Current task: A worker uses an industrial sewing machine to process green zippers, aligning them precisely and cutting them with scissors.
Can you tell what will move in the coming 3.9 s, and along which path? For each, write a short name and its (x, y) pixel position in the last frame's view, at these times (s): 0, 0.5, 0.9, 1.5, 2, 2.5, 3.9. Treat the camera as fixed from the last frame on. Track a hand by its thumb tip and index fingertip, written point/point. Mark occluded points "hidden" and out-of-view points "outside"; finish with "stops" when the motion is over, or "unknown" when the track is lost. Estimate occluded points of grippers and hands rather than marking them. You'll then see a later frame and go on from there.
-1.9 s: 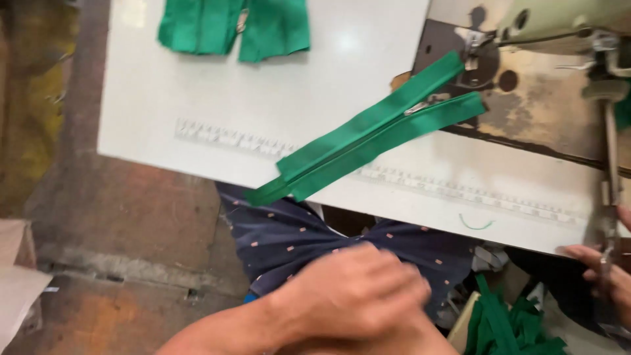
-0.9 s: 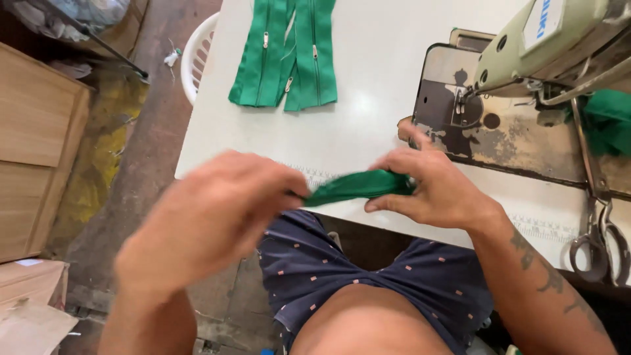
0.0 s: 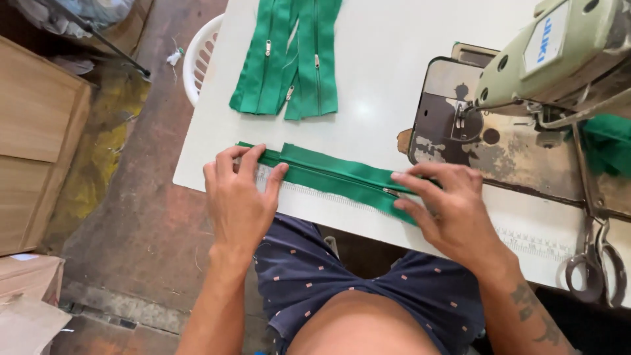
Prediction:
green zipper with sewn fabric sides: (333, 176) (327, 182) (324, 181) (329, 176) (332, 178) (325, 172) (281, 102)
left hand: (282, 166)/(262, 148) (344, 192)/(338, 172) (352, 199)/(337, 169) (354, 206)/(337, 176) (390, 253)/(403, 246) (396, 256)/(401, 248) (266, 125)/(242, 122)
right hand: (399, 203)/(395, 179) (378, 206)/(359, 204) (370, 222)/(370, 213) (385, 237)/(388, 230) (388, 236)/(390, 235) (387, 228)/(393, 230) (398, 183)/(399, 170)

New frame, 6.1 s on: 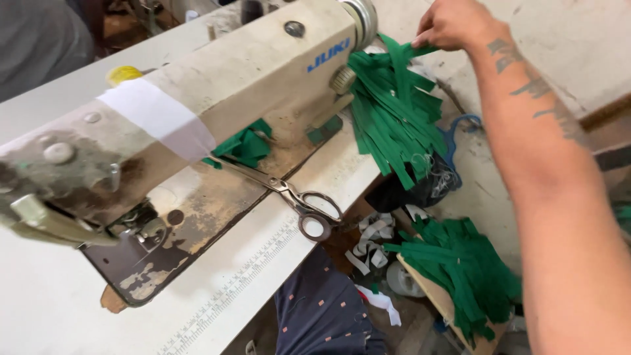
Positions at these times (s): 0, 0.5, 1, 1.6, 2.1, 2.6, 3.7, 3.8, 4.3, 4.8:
narrow green zipper: (402, 61) (394, 131) (381, 233) (231, 287) (65, 348) (83, 331) (109, 308) (112, 313) (99, 316) (99, 316)
green fabric strip: hidden hidden hidden hidden hidden hidden hidden hidden (246, 148) (263, 243)
right hand: (413, 49)/(424, 44) (505, 33)/(504, 33) (460, 291)/(456, 287) (231, 315)/(219, 285) outside outside outside (228, 333)/(208, 299) (249, 138)/(243, 136) (303, 249)/(291, 249)

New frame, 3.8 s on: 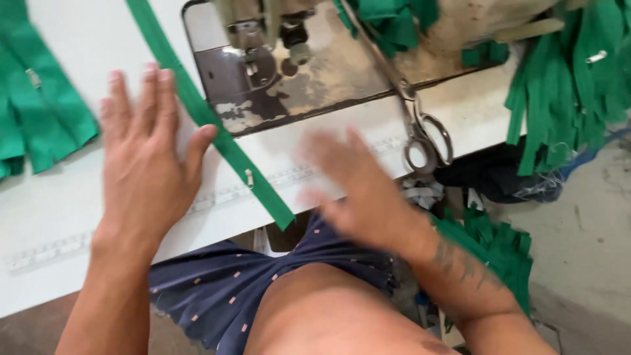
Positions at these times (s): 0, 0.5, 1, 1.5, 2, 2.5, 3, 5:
narrow green zipper: (209, 120) (197, 116) (197, 116) (197, 116) (197, 116) (197, 116) (197, 116) (223, 141)
green fabric strip: hidden (399, 18) (417, 125) (261, 243) (258, 222) (260, 288) (262, 278) (223, 158)
left hand: (214, 132)/(168, 74) (249, 216)/(239, 172) (312, 257)/(292, 212) (263, 231)/(251, 223) (274, 231)/(246, 198) (250, 276)/(246, 258) (255, 268)/(250, 268) (162, 70)/(149, 71)
right hand: (303, 198)/(301, 157) (411, 7)/outside (464, 154)/(453, 146) (287, 215)/(298, 206) (287, 232)/(266, 206) (278, 263)/(266, 244) (272, 260)/(260, 262) (275, 238)/(275, 249)

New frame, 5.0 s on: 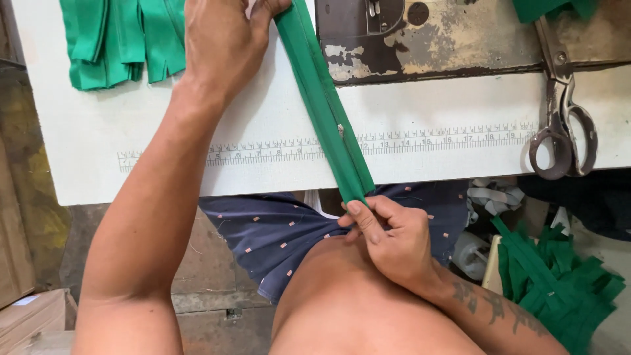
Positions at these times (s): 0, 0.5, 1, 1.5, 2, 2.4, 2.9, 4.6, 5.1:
narrow green zipper: (328, 89) (330, 91) (324, 82) (323, 82) (324, 78) (337, 93) (372, 68) (398, 26) (395, 31)
green fabric strip: (319, 108) (323, 110) (318, 101) (319, 105) (320, 104) (330, 124) (358, 153) (372, 114) (372, 117)
right hand: (352, 205)/(347, 216) (355, 205)/(354, 214) (351, 199)/(353, 217) (350, 198)/(354, 216) (350, 196)/(354, 215) (365, 233)/(365, 244) (356, 135)/(352, 76) (380, 99)/(379, 44) (468, 28)/(405, 21)

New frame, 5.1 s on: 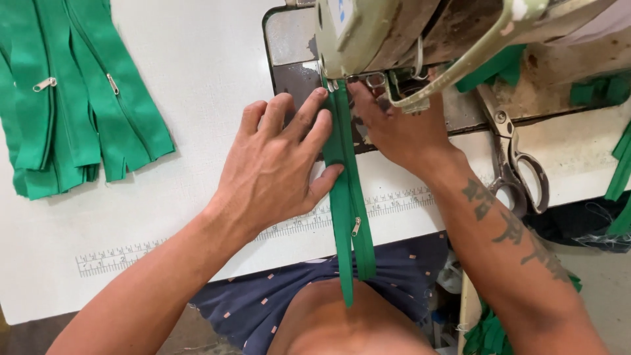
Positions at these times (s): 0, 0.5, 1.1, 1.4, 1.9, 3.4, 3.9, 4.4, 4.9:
left hand: (338, 168)/(320, 115) (337, 168)/(317, 118) (338, 167)/(320, 116) (340, 167)/(320, 116) (339, 163)/(321, 112) (335, 160)/(321, 102) (339, 162)/(341, 111) (345, 160)/(345, 106) (347, 164)/(348, 109)
right hand: (414, 95)/(357, 90) (353, 108)/(393, 79) (356, 129)/(379, 94) (351, 156)/(350, 107) (345, 182)/(345, 120) (334, 171)/(327, 118) (366, 80)/(390, 88) (433, 52)/(383, 70) (588, 118)/(598, 99)

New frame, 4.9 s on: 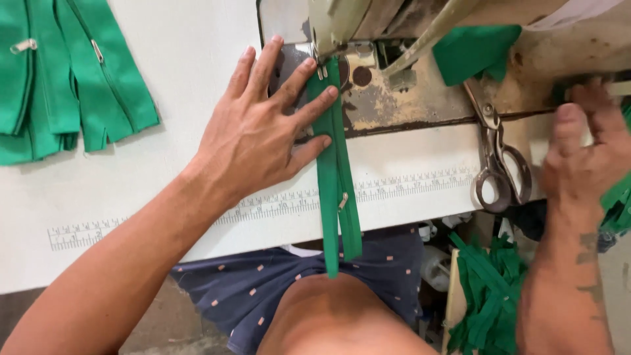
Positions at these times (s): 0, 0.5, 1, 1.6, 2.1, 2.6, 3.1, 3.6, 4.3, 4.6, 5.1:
narrow green zipper: (340, 138) (339, 136) (340, 135) (339, 134) (341, 141) (343, 143) (352, 151) (341, 142) stops
left hand: (333, 140)/(337, 84) (332, 147)/(335, 90) (333, 144)/(335, 86) (330, 142)/(333, 84) (338, 284)/(347, 247) (345, 249)/(344, 251) (352, 270)/(356, 271) (335, 236)/(322, 220) (333, 174)/(332, 140) (333, 174)/(330, 142) (345, 187)/(329, 145)
right hand: (566, 107)/(577, 90) (566, 118)/(607, 77) (468, 79)/(478, 55) (387, 41)/(368, 31) (456, 204)/(458, 197) (340, 208)/(343, 195) (381, 206)/(378, 198) (355, 225)/(341, 225) (332, 240)/(352, 249) (333, 239)/(350, 251) (340, 234)/(355, 232)

